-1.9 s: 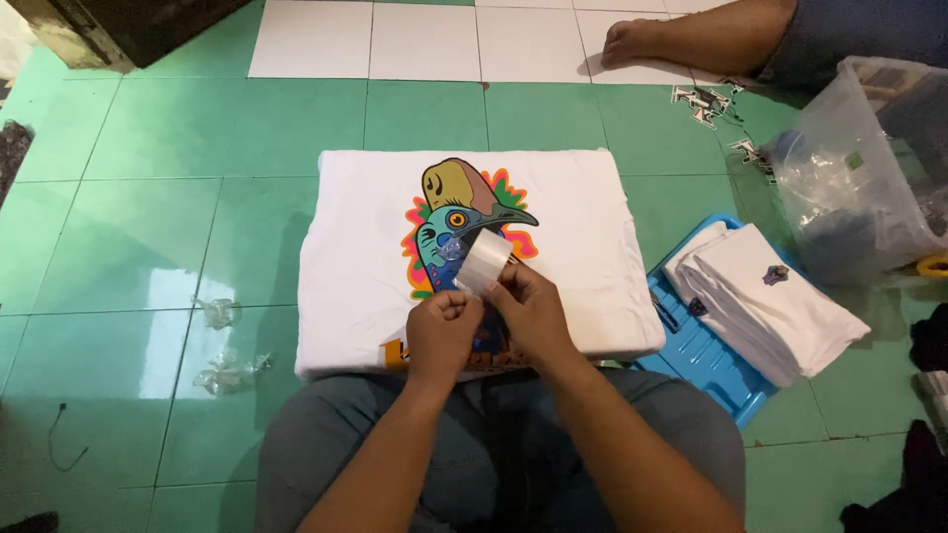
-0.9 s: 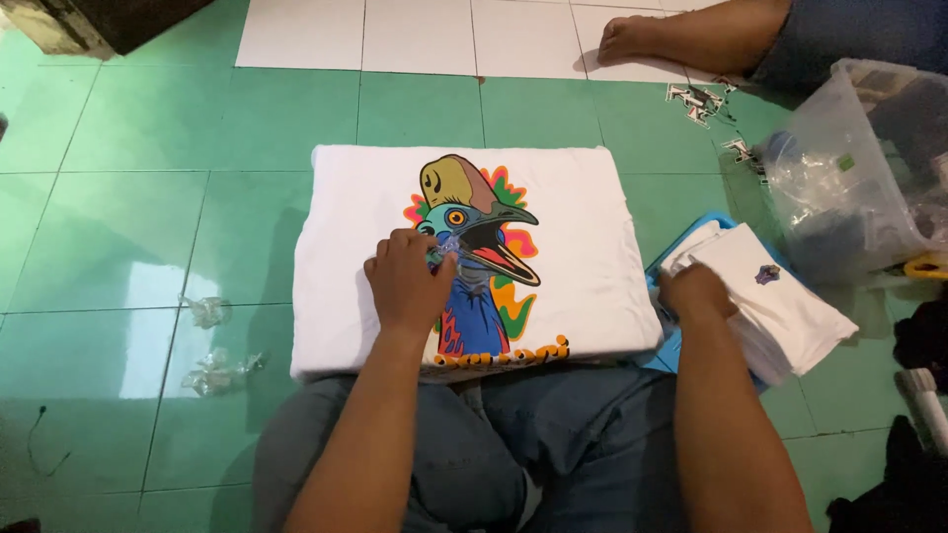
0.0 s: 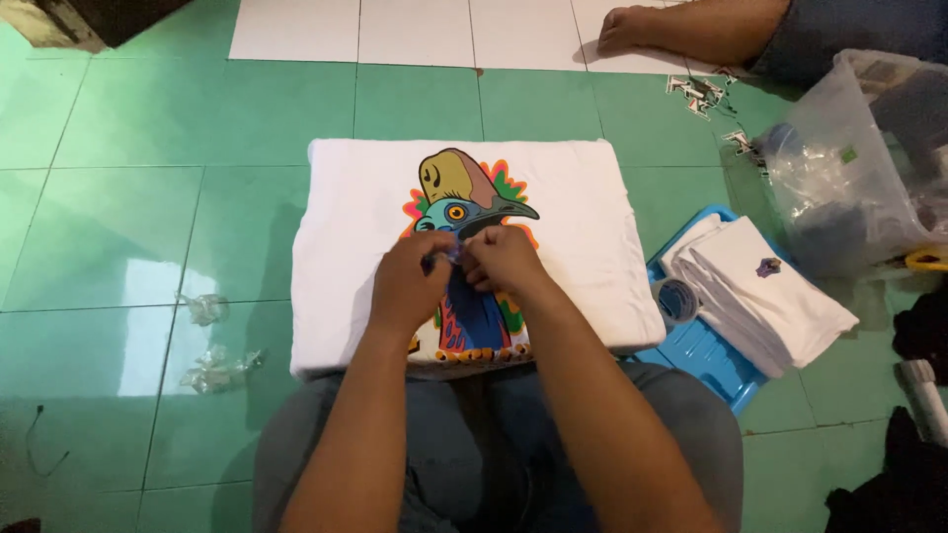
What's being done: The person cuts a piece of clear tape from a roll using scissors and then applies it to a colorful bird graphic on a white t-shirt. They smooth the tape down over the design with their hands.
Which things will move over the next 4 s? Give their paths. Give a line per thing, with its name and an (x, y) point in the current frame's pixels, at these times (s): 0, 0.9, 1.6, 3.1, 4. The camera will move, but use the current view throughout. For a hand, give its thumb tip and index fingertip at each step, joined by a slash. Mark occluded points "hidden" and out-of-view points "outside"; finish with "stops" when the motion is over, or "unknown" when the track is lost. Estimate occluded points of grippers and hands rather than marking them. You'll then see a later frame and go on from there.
piece of clear tape: (456, 252) (609, 341) (529, 336) (524, 313) (533, 314)
left hand: (445, 257)/(453, 244) (467, 263)/(456, 233) (518, 314)/(518, 310) (509, 296)/(500, 276) (531, 314)/(523, 287)
right hand: (470, 245)/(466, 257) (608, 328)/(602, 337) (543, 334)/(535, 328) (541, 307)/(545, 312) (546, 301)/(551, 305)

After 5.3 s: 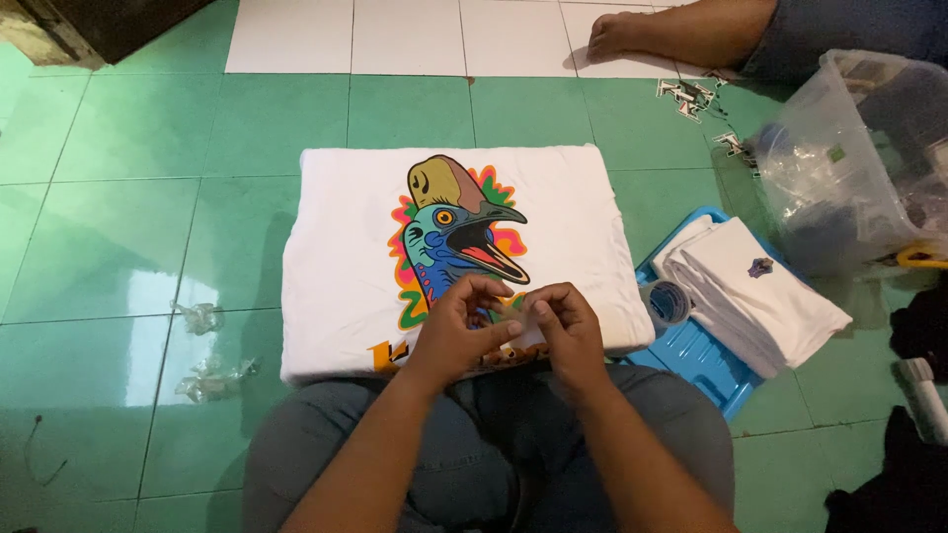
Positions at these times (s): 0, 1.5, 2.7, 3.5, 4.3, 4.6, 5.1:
piece of clear tape: (521, 326) (520, 329) (502, 311) stops
left hand: (518, 331)/(502, 298) (528, 348)/(523, 289) (487, 305)/(490, 295) (506, 313)/(509, 306) (514, 311)/(516, 303) (514, 316)/(512, 301) (511, 307)/(500, 313)
right hand: (539, 299)/(532, 302) (524, 321)/(527, 315) (550, 313)/(513, 306) (516, 321)/(515, 299) (527, 310)/(520, 296) (528, 310)/(520, 293) (533, 305)/(511, 300)

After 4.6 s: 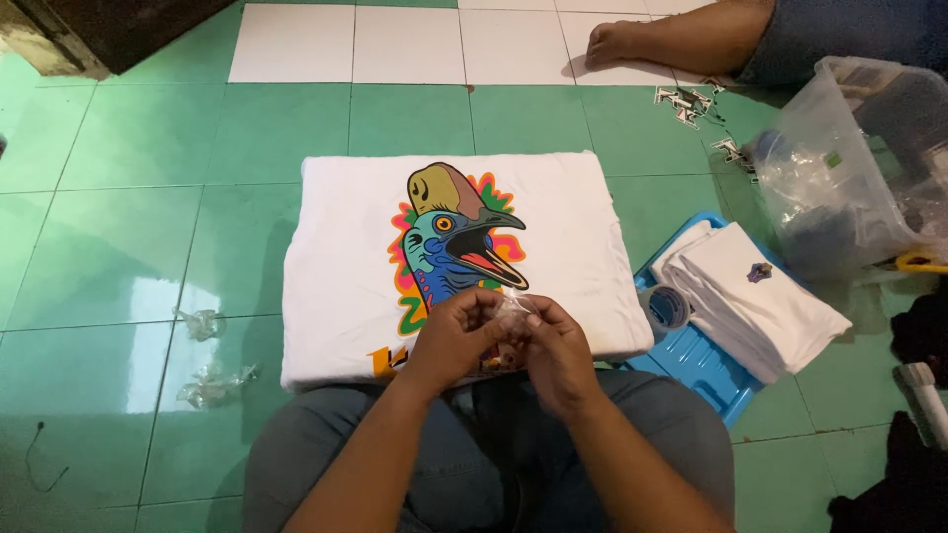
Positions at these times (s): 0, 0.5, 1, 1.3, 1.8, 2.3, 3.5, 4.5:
piece of clear tape: (511, 311) (507, 316) (507, 302) (517, 318) (512, 324) (505, 325) (509, 312) (488, 214)
left hand: (513, 321)/(511, 306) (510, 312)/(500, 318) (499, 311)/(492, 307) (505, 323)/(498, 318) (503, 339)/(500, 320) (504, 333)/(506, 321) (504, 315)/(502, 313) (404, 224)/(394, 201)
right hand: (528, 315)/(520, 298) (533, 310)/(511, 305) (537, 306)/(529, 279) (523, 315)/(534, 277) (507, 330)/(505, 309) (514, 326)/(508, 305) (520, 319)/(524, 296) (485, 217)/(487, 201)

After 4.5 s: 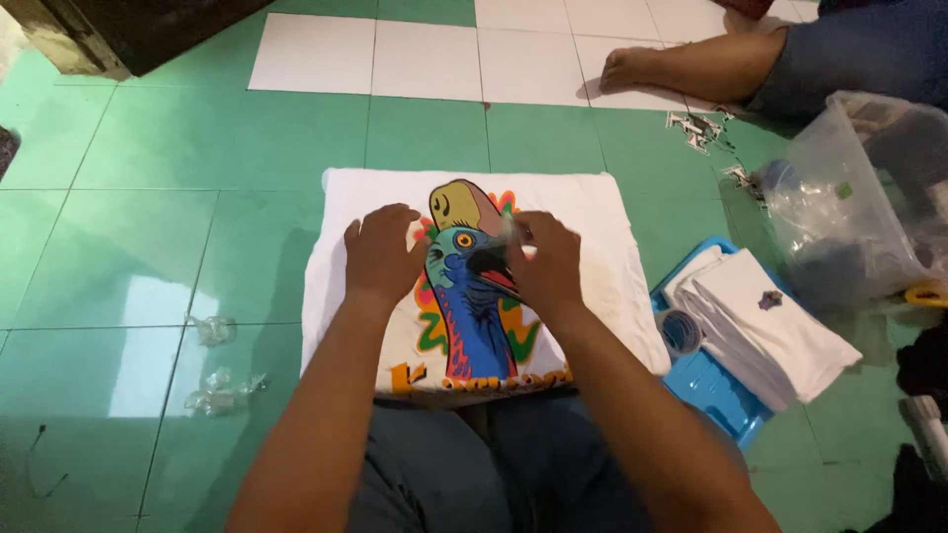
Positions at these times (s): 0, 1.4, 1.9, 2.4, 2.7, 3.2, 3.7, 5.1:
piece of clear tape: (512, 235) (453, 237) (497, 201) (477, 214) (474, 218) (527, 189) (428, 184) (469, 169)
left hand: (426, 241)/(417, 218) (457, 240)/(441, 204) (456, 248)/(427, 197) (455, 254)/(424, 199) (456, 256)/(423, 198) (456, 255)/(422, 199) (413, 202)/(418, 178) (422, 207)/(414, 177)
right hand: (509, 238)/(512, 223) (470, 247)/(463, 238) (513, 204)/(506, 196) (492, 214)/(487, 204) (475, 226)/(472, 219) (541, 196)/(537, 188) (439, 189)/(433, 179) (476, 175)/(469, 165)

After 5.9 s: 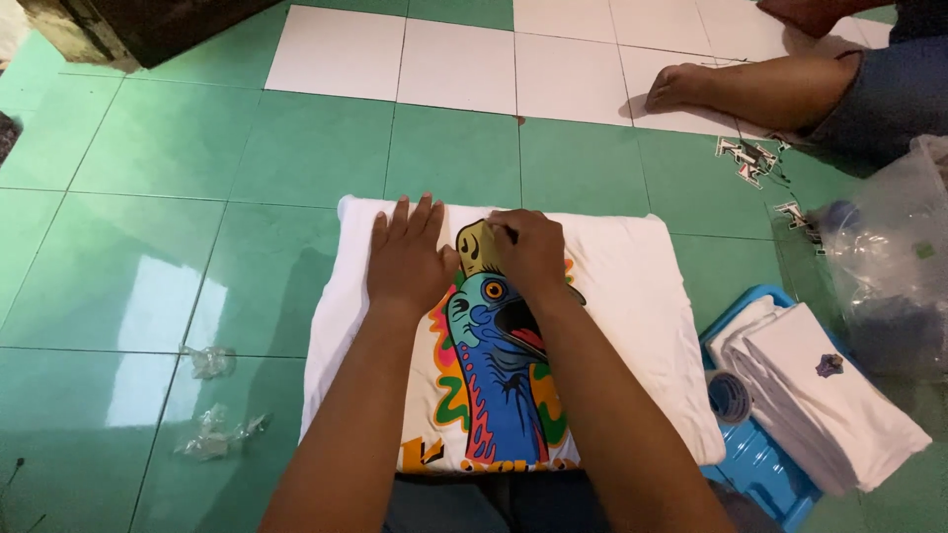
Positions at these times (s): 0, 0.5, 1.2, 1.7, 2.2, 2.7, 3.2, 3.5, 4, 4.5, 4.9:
piece of clear tape: (489, 230) (497, 238) (518, 228) (519, 230) (538, 213) (508, 239) (557, 210) (513, 238) (546, 228) (561, 224) (510, 258)
right hand: (498, 221)/(487, 213) (501, 234)/(494, 226) (522, 227)/(518, 226) (528, 226)/(520, 220) (555, 218)/(549, 205) (514, 236)/(516, 248) (570, 222)/(565, 212) (518, 233)/(522, 248) (553, 231)/(546, 222) (576, 229)/(570, 219) (515, 260)/(513, 264)

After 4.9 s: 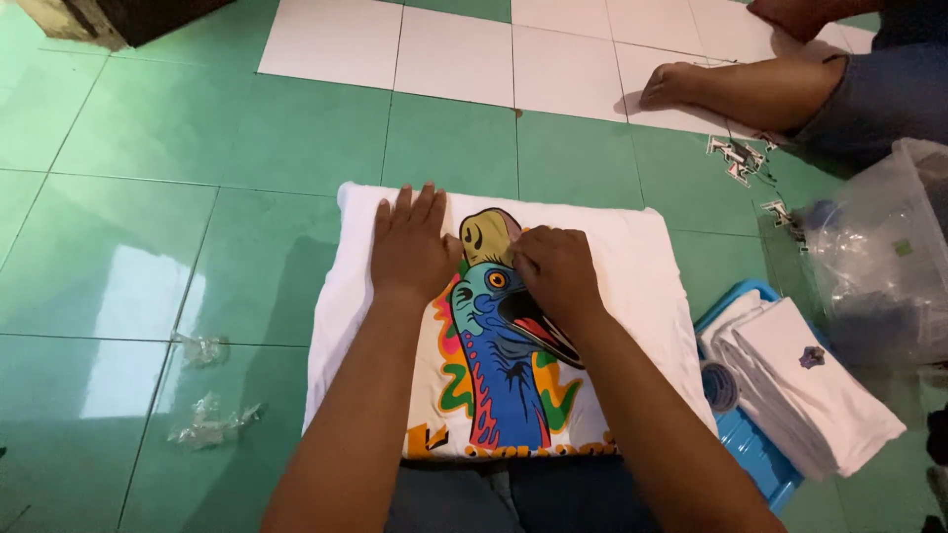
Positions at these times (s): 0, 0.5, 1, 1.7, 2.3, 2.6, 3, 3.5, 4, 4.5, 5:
piece of clear tape: (512, 247) (565, 220) (531, 234) (527, 240) (541, 240) (569, 215) (546, 247) (587, 228) (545, 249) (592, 230) (573, 236)
left hand: (449, 237)/(441, 196) (448, 234)/(441, 195) (466, 235)/(457, 193) (498, 257)/(476, 210) stops
right hand: (517, 250)/(516, 253) (579, 228)/(578, 220) (539, 236)/(535, 229) (533, 235)/(528, 235) (549, 235)/(544, 234) (581, 225)/(577, 218) (557, 249)/(549, 245) (597, 232)/(590, 222) (556, 254)/(549, 246) (605, 237)/(601, 225) (587, 242)/(582, 231)

